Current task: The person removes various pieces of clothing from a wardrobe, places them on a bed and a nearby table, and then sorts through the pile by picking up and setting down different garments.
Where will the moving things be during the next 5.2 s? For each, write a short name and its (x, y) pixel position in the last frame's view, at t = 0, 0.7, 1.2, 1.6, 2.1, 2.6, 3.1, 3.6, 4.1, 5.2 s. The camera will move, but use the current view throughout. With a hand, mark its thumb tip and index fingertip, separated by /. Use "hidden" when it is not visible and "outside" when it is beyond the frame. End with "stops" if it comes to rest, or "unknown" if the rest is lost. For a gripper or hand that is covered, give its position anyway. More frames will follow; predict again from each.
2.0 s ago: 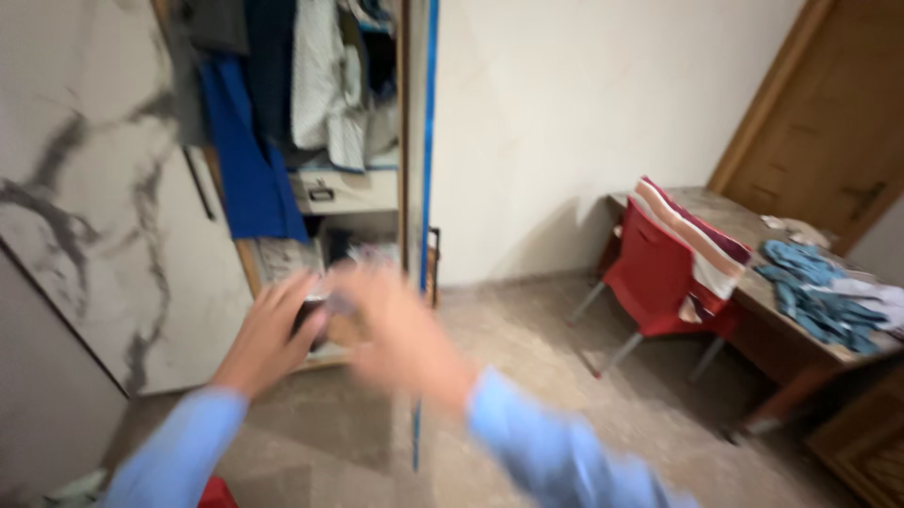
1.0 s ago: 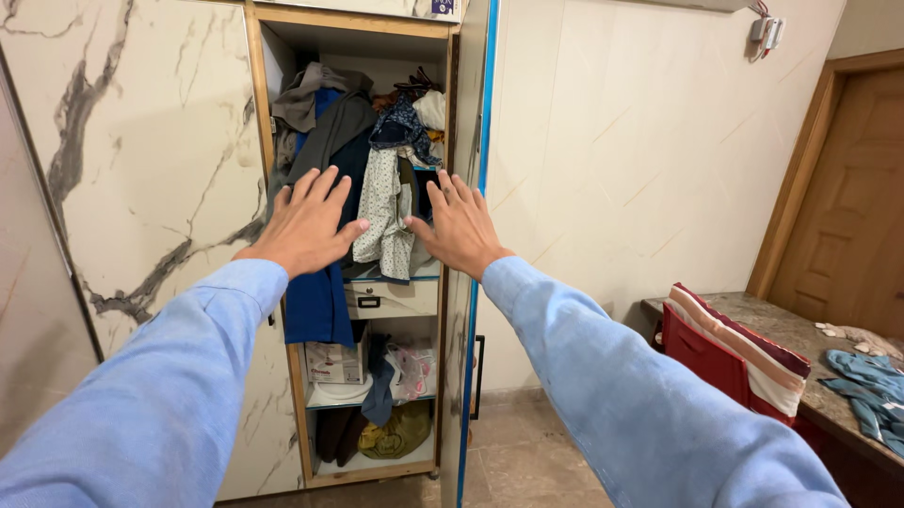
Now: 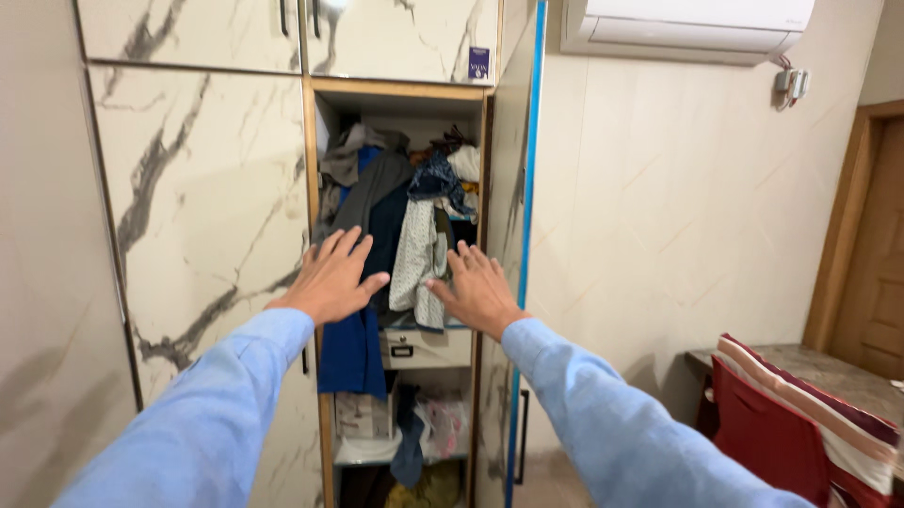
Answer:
bundle of grey, blue and floral clothes: (384, 226) (384, 226) (384, 226) (336, 192) (337, 197) (327, 194) (326, 201) (325, 207) (324, 168) (324, 224)
left hand: (383, 276)/(364, 236) (315, 173)/(308, 141) (338, 185)/(333, 159) (358, 208)/(344, 174) (356, 205)/(350, 197) (348, 207)/(345, 190) (341, 223)/(343, 210) (345, 243)/(341, 229) (337, 182)/(336, 154) (335, 230)/(341, 221)
right hand: (430, 285)/(454, 249) (370, 179)/(386, 156) (382, 197)/(406, 190) (392, 222)/(435, 204) (399, 219)/(424, 205) (395, 220)/(415, 208) (396, 232)/(415, 215) (397, 231)/(409, 227) (406, 181)/(432, 177) (372, 226)/(371, 230)

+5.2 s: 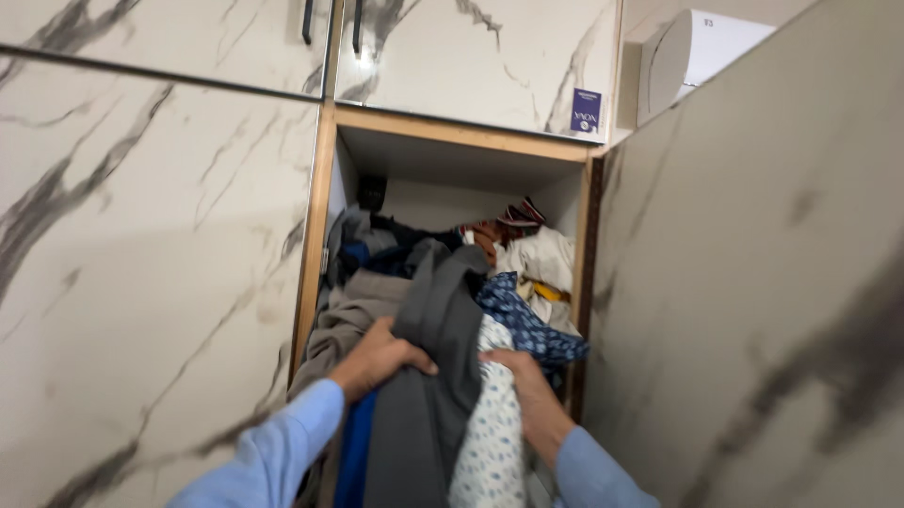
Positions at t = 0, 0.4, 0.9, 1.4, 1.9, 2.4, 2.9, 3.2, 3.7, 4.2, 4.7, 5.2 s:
bundle of grey, blue and floral clothes: (431, 381) outside outside hidden hidden hidden hidden hidden hidden hidden hidden hidden
left hand: (429, 372)/(429, 344) (448, 458)/(441, 414) outside unknown
right hand: (487, 357)/(481, 362) (508, 430)/(491, 435) outside outside unknown

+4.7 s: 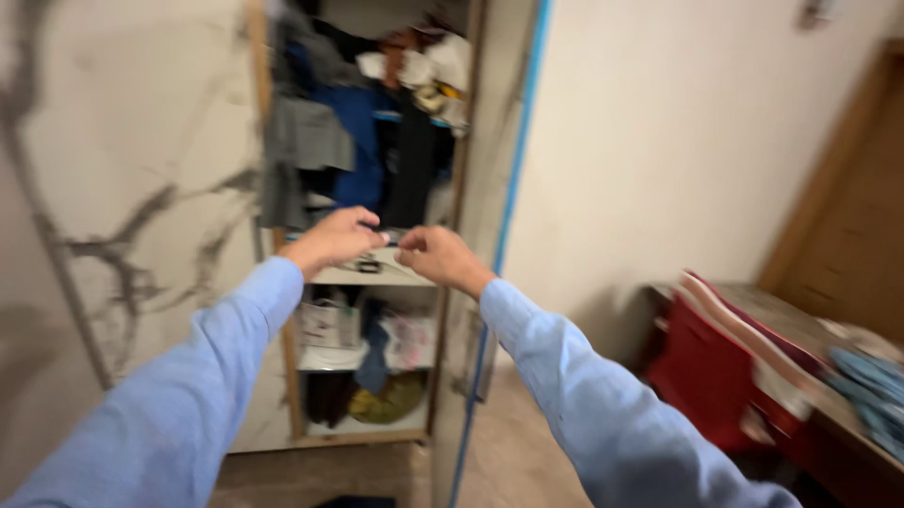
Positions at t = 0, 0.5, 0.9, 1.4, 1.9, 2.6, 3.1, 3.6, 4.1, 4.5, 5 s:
bundle of black, grey, white and orange clothes: (374, 99) (374, 99) (374, 99) (374, 99) (296, 95) (308, 95) (306, 107) (304, 100) (295, 100) (299, 114) (308, 115)
left hand: (386, 236)/(377, 220) (282, 211)/(275, 200) (256, 139)/(249, 125) (278, 91)/(277, 79) (286, 124)/(299, 85) (289, 107)/(300, 89) (290, 107)/(299, 86) (288, 90)/(294, 78) (276, 96)/(285, 77) (278, 116)/(286, 82) (271, 110)/(280, 74)
right hand: (399, 255)/(406, 249) (298, 240)/(304, 230) (287, 160)/(299, 149) (329, 103)/(343, 92) (357, 123)/(371, 80) (360, 122)/(366, 99) (362, 134)/(369, 108) (357, 124)/(364, 100) (352, 129)/(368, 104) (362, 130)/(389, 120) (373, 116)/(402, 110)

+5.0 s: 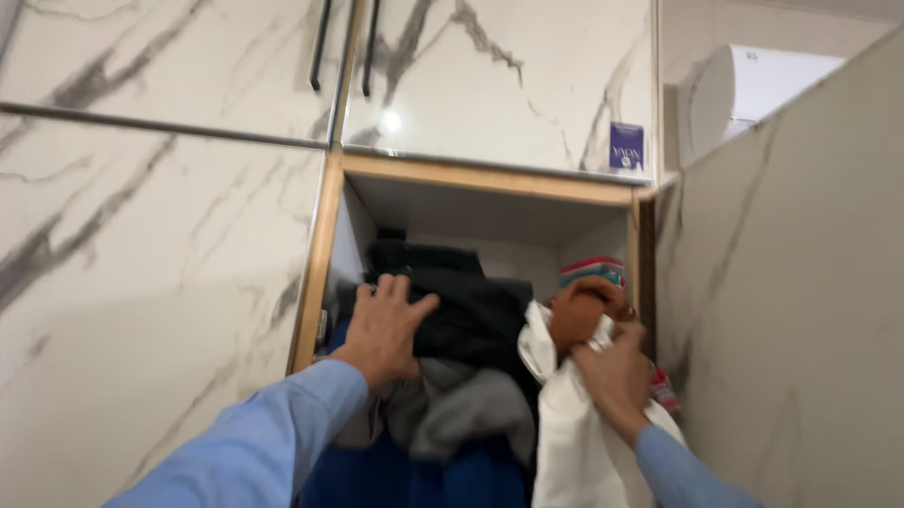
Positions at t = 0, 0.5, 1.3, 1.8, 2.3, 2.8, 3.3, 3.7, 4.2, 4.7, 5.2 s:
bundle of black, grey, white and orange clothes: (480, 381) (466, 389) (422, 409) outside hidden hidden hidden hidden hidden hidden hidden
left hand: (410, 371)/(427, 305) (404, 366)/(403, 315) (391, 360)/(390, 294) outside/(229, 425) unknown
right hand: (575, 359)/(618, 341) (540, 383)/(591, 356) (526, 366)/(507, 369) (428, 445)/(394, 441) outside unknown

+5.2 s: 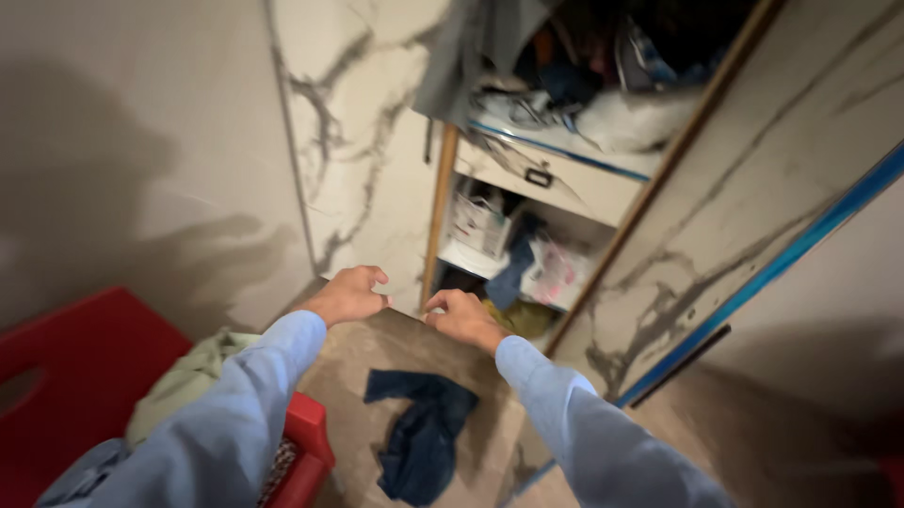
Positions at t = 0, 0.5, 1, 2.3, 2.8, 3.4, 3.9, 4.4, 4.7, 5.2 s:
dark blue jeans: (421, 430) (421, 430) (421, 430) (400, 324) (158, 263) hidden hidden hidden hidden hidden
left hand: (388, 299)/(384, 276) (442, 322)/(437, 310) (444, 347)/(440, 339) (409, 267)/(407, 257) outside unknown
right hand: (427, 317)/(432, 303) (471, 336)/(473, 334) (458, 370)/(459, 365) (423, 233)/(414, 225) (274, 217)/(256, 168) outside unknown

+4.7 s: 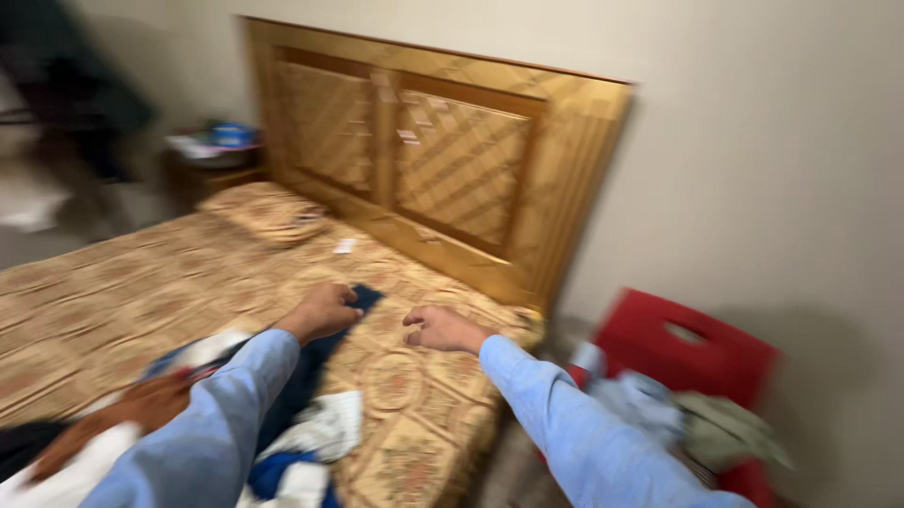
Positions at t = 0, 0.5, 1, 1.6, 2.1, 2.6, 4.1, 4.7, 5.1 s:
bundle of dark brown, yellow and striped clothes: hidden hidden hidden hidden hidden hidden outside (787, 255) (549, 187)
left hand: (356, 316)/(348, 302) (715, 340)/(705, 327) outside unknown
right hand: (406, 341)/(404, 322) (774, 396)/(773, 386) outside unknown

